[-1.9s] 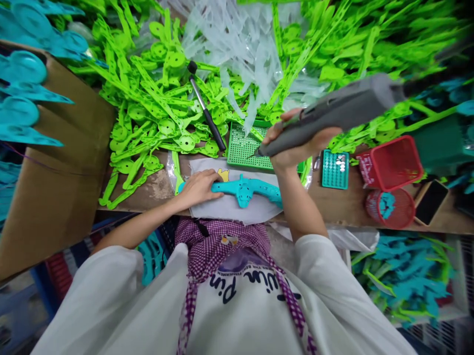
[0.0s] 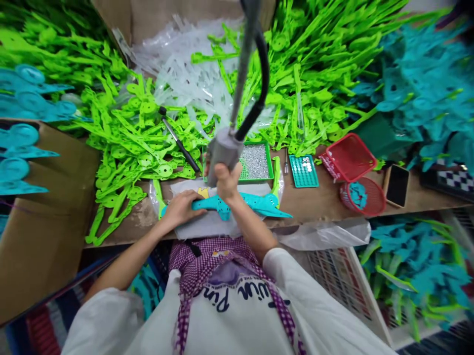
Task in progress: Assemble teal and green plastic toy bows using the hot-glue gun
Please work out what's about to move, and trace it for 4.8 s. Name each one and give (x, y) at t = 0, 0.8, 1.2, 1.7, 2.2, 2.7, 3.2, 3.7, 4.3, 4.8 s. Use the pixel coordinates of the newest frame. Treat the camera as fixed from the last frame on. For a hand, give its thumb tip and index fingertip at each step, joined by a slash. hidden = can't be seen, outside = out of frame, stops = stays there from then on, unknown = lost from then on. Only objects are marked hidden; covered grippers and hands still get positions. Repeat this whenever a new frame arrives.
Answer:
gray corded electric screwdriver: (224, 156) (257, 146) (260, 146) (318, 154) (302, 179) (286, 186) (268, 160) (241, 126) (178, 94) (178, 94)
left hand: (204, 208)/(203, 199) (206, 209)/(203, 198) (206, 208)/(204, 199) (206, 208)/(203, 198) (206, 208)/(203, 199) (206, 208)/(204, 199) (237, 209)/(219, 168) (272, 150)/(247, 125) (282, 206)/(271, 206) (283, 202)/(275, 203)
right hand: (201, 165)/(199, 162) (255, 152)/(237, 151) (257, 152)/(236, 152) (304, 168)/(263, 156) (305, 192)/(268, 175) (285, 200)/(259, 191) (273, 184)/(253, 175) (293, 175)/(289, 184) (292, 174)/(294, 179) (305, 193)/(293, 202)

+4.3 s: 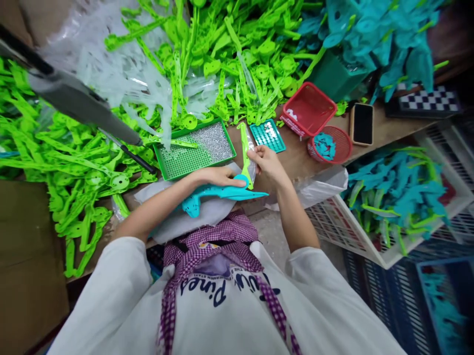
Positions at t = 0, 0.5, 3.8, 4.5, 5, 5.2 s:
gray corded electric screwdriver: (81, 103) (81, 103) (224, 89) (271, 149) (277, 160) (275, 147)
left hand: (246, 186)/(238, 187) (245, 182)/(241, 184) (235, 185)/(237, 183) stops
right hand: (246, 150)/(254, 154) (262, 166)/(259, 177) (187, 103)/(183, 108) (246, 163)/(233, 157) (252, 174)/(236, 165) (262, 165)/(242, 155)

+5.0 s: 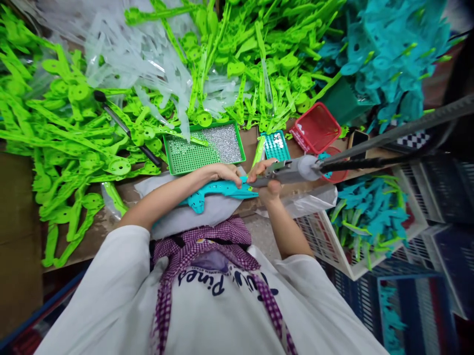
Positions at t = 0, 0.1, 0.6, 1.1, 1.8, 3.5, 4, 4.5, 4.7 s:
gray corded electric screwdriver: (290, 173) (294, 161) (229, 107) (198, 107) (224, 95) (307, 188) (308, 179) (310, 171) (278, 146)
left hand: (240, 190)/(241, 188) (242, 189)/(244, 187) (204, 203)/(211, 189) (177, 221)/(181, 215) (274, 209)/(268, 205) (265, 193)/(264, 193) (265, 197)/(264, 195) (265, 197)/(264, 198) (261, 205)/(256, 195)
right hand: (271, 183)/(250, 171) (288, 177)/(261, 163) (217, 125)/(206, 126) (185, 113)/(183, 123) (213, 105)/(198, 108) (293, 201)/(260, 177) unknown

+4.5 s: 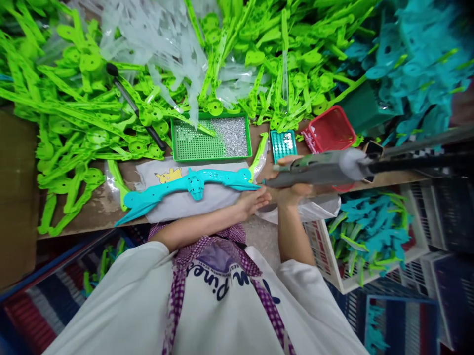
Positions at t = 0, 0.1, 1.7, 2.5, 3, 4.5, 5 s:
gray corded electric screwdriver: (318, 171) (292, 139) (167, 88) (158, 92) (151, 89) (127, 66) (127, 66)
teal and green toy bow: (195, 182) (195, 182) (195, 182) (195, 182) (195, 182) (205, 196) (198, 172)
left hand: (266, 195)/(265, 195) (261, 201)/(258, 190) (196, 130)/(193, 121) (192, 131)/(186, 111) (187, 128)/(183, 112) (126, 231)/(124, 226) (86, 190)/(96, 176)

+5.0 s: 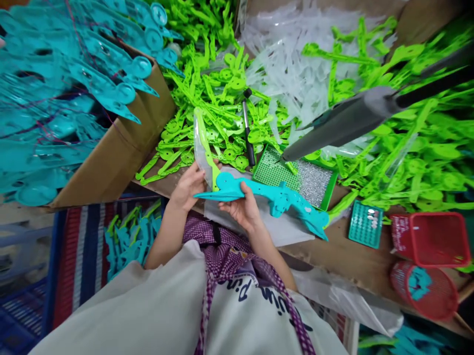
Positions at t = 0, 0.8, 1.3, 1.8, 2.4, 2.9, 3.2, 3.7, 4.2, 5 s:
teal and green toy bow: (279, 198) (271, 197) (266, 198) (262, 189) (258, 184) (268, 184) (275, 194) (272, 187) (273, 184) (268, 186)
left hand: (206, 170)/(211, 161) (202, 168)/(201, 163) (199, 171)/(196, 163) (186, 159)/(182, 152) (330, 229)/(318, 212) (347, 239)/(332, 220) (351, 254)/(333, 231) (346, 242)/(329, 219) (342, 239)/(326, 223) (336, 245)/(321, 222)
right hand: (236, 178)/(221, 188) (280, 222)/(274, 216) (346, 208)/(346, 208) (437, 210)/(411, 211) outside/(424, 206) (465, 175)/(423, 176) (444, 157)/(409, 157) (392, 278)/(339, 245) (371, 263)/(333, 245) (459, 253)/(416, 228)

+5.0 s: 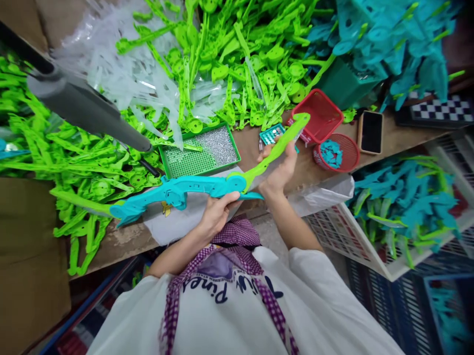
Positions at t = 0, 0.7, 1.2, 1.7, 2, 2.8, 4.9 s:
teal and green toy bow: (175, 190) (174, 191) (177, 192) (179, 195) (180, 195) (195, 190) (196, 210)
left hand: (240, 195)/(230, 183) (240, 200)/(230, 193) (242, 198)/(234, 189) (234, 195)/(231, 186) (195, 222)/(197, 216) (164, 227)/(177, 211) (193, 225)/(196, 203)
right hand: (289, 142)/(269, 141) (292, 159)/(276, 156) (301, 141)/(280, 151) (292, 134)/(287, 143) (284, 140)/(277, 150) (284, 145)/(275, 153) unknown

